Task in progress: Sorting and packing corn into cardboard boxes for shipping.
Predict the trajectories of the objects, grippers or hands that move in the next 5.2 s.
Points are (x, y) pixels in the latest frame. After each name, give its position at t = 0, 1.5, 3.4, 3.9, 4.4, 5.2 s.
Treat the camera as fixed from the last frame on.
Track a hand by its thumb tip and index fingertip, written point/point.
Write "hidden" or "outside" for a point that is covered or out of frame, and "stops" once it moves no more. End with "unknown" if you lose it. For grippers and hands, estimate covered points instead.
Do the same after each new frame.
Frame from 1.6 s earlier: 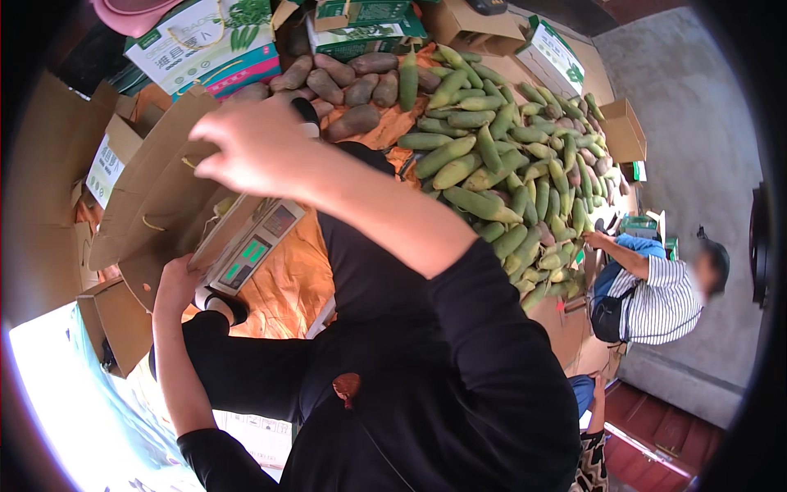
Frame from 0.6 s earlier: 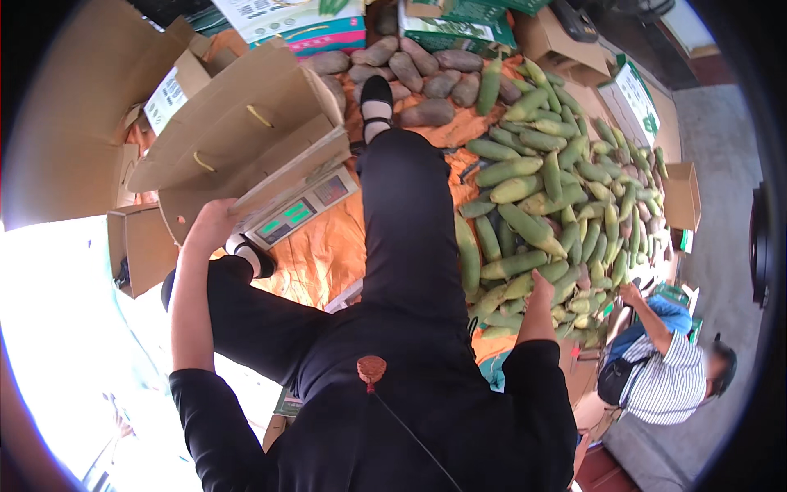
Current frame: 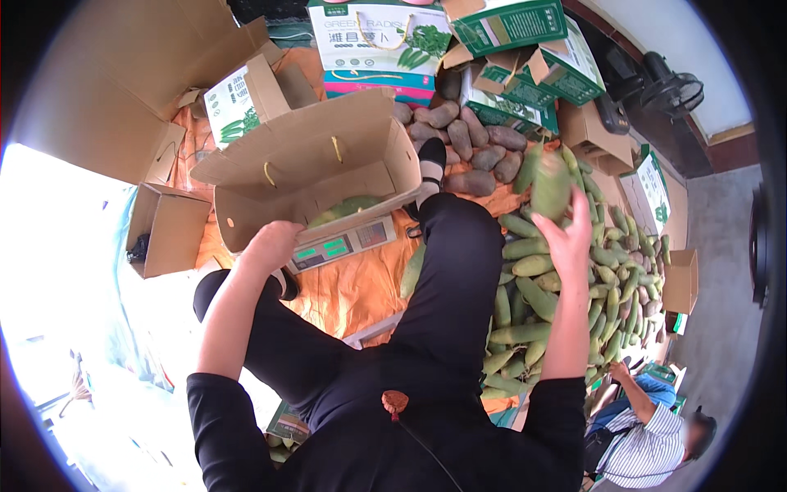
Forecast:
green radish: (550, 186) (307, 207) stops
green radish with pale tip: (521, 333) (521, 333) (521, 143) (327, 182) (344, 191) (344, 191)
left hand: (294, 240)/(301, 230) (289, 240)/(294, 218) (292, 255)/(297, 225) (289, 248)/(295, 230) (290, 243)/(296, 236) (282, 248)/(284, 226)
right hand: (538, 216)/(565, 183) (478, 318)/(479, 317) (565, 166)/(592, 137) (343, 156)/(367, 132) (502, 144)/(506, 127) (458, 327)/(461, 324)

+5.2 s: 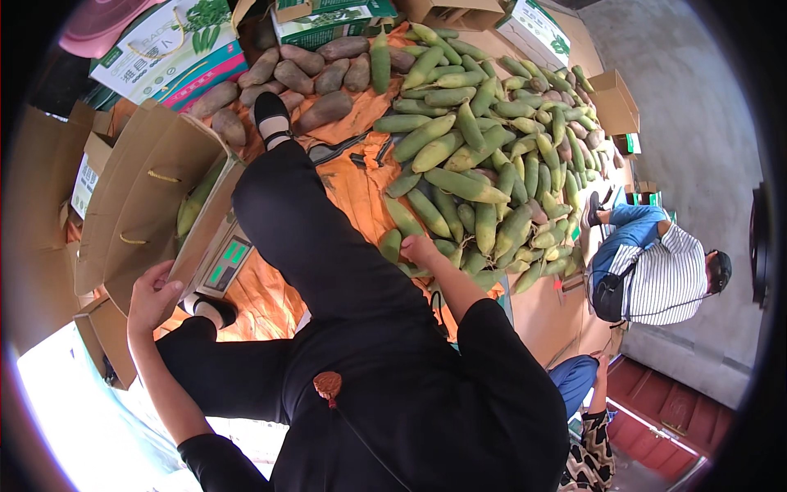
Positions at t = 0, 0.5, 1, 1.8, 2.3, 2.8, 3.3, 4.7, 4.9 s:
long green radish: (465, 187) (465, 187) (465, 187) (457, 168) (261, 81) (169, 223) stops
green radish with thin root: hidden hidden hidden hidden hidden hidden (450, 271) (450, 255) (447, 187)
left hand: (178, 287)/(172, 265) (170, 282)/(165, 261) (146, 265)/(143, 252) (215, 285)/(176, 264) (225, 284)/(183, 261) (223, 288)/(182, 262) (213, 283)/(174, 260) (213, 282)/(170, 266) (212, 282)/(168, 266)
right hand: (400, 252)/(402, 248) (485, 204)/(502, 207) (491, 188)/(499, 190) (463, 167)/(476, 151) (321, 71)/(336, 17) (158, 197)/(151, 170) (445, 174)/(448, 168) (450, 242)/(460, 230) (457, 183)/(465, 163)

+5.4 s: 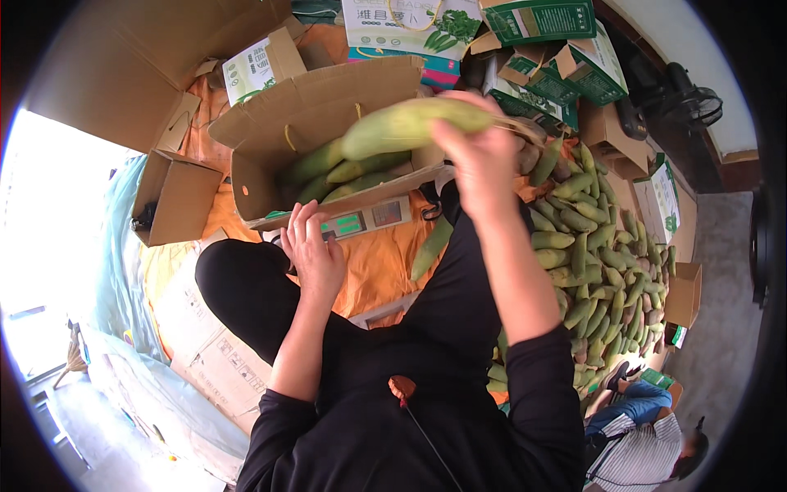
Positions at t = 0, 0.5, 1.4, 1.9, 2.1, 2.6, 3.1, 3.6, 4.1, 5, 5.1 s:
green radish with thin root: (416, 125) (340, 190) (340, 190) (340, 190) (340, 190) (340, 190) hidden hidden hidden hidden hidden
plump green radish: hidden hidden (482, 293) (487, 296) (493, 293) (522, 147) (336, 151) (364, 169) stops
left hand: (327, 241)/(325, 216) (319, 236)/(317, 214) (311, 228)/(301, 199) (317, 224)/(310, 196) (317, 227)/(310, 199) (323, 230)/(318, 205) (323, 230)/(319, 205) (321, 228)/(319, 201) (319, 224)/(319, 198) stops
right hand: (435, 122)/(448, 94) (532, 160)/(533, 144) (482, 311)/(491, 313) (480, 318)/(496, 313) (488, 319)/(503, 310) (530, 196)/(548, 164) (380, 150)/(386, 113) (499, 232)/(506, 222) (466, 308)/(469, 304) (480, 295)/(492, 281) (479, 296)/(492, 284)

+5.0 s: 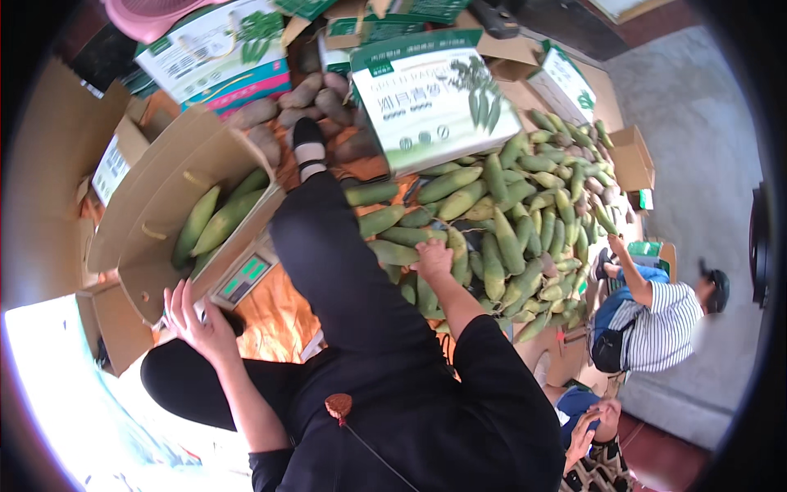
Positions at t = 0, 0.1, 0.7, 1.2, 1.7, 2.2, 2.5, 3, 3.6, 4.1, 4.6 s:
left hand: (202, 301)/(187, 282) (201, 301)/(185, 284) (154, 377)/(148, 374) (157, 384)/(157, 387) (156, 390)/(158, 391) unknown
right hand: (414, 267)/(420, 248) (414, 269)/(421, 250) (398, 280)/(408, 263) (386, 269)/(398, 252) (384, 270)/(396, 250) (383, 269)/(396, 250) (384, 270)/(396, 250) (384, 271)/(396, 250) (400, 263)/(403, 253) (411, 236)/(401, 240) (408, 248)/(411, 246)

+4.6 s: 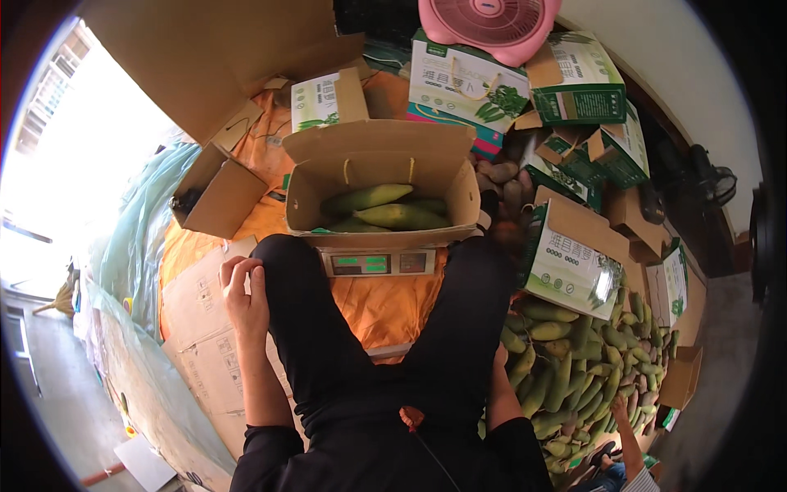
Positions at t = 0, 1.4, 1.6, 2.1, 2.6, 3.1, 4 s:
curved green radish: hidden (545, 298) (521, 225) (369, 216) stops
left hand: (257, 267)/(258, 268) (349, 267)/(341, 231) (346, 266)/(338, 232) (342, 261)/(336, 234) (337, 246)/(335, 224) (324, 236)/(325, 217) (323, 233)/(323, 216)
right hand: (488, 338)/(489, 338) (553, 329)/(566, 313) (541, 264)/(554, 237) (469, 202)/(477, 178) (483, 360)/(487, 362) (486, 365)/(488, 367) (498, 364)/(506, 351)

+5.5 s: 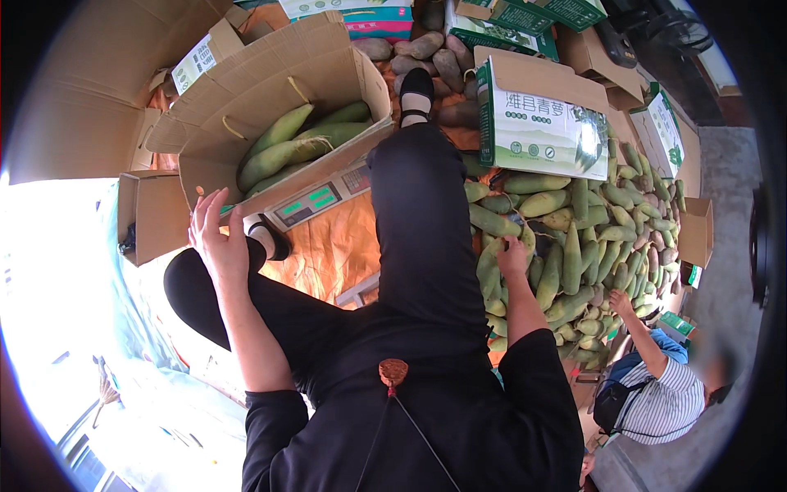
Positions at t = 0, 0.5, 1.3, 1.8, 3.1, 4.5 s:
open cardboard box with yellow handles: (277, 123) (277, 123) (277, 123) (277, 123) (270, 109) (260, 412)
left hand: (234, 209)/(224, 191) (234, 203)/(226, 187) (231, 205)/(223, 188) (207, 217)/(195, 191) (214, 167)/(220, 166) (275, 444)/(277, 441)
right hand: (502, 252)/(506, 238) (510, 252)/(520, 246) (523, 243)/(536, 230) (506, 204)/(508, 196) (303, 73)/(303, 68) (262, 385)/(254, 365)

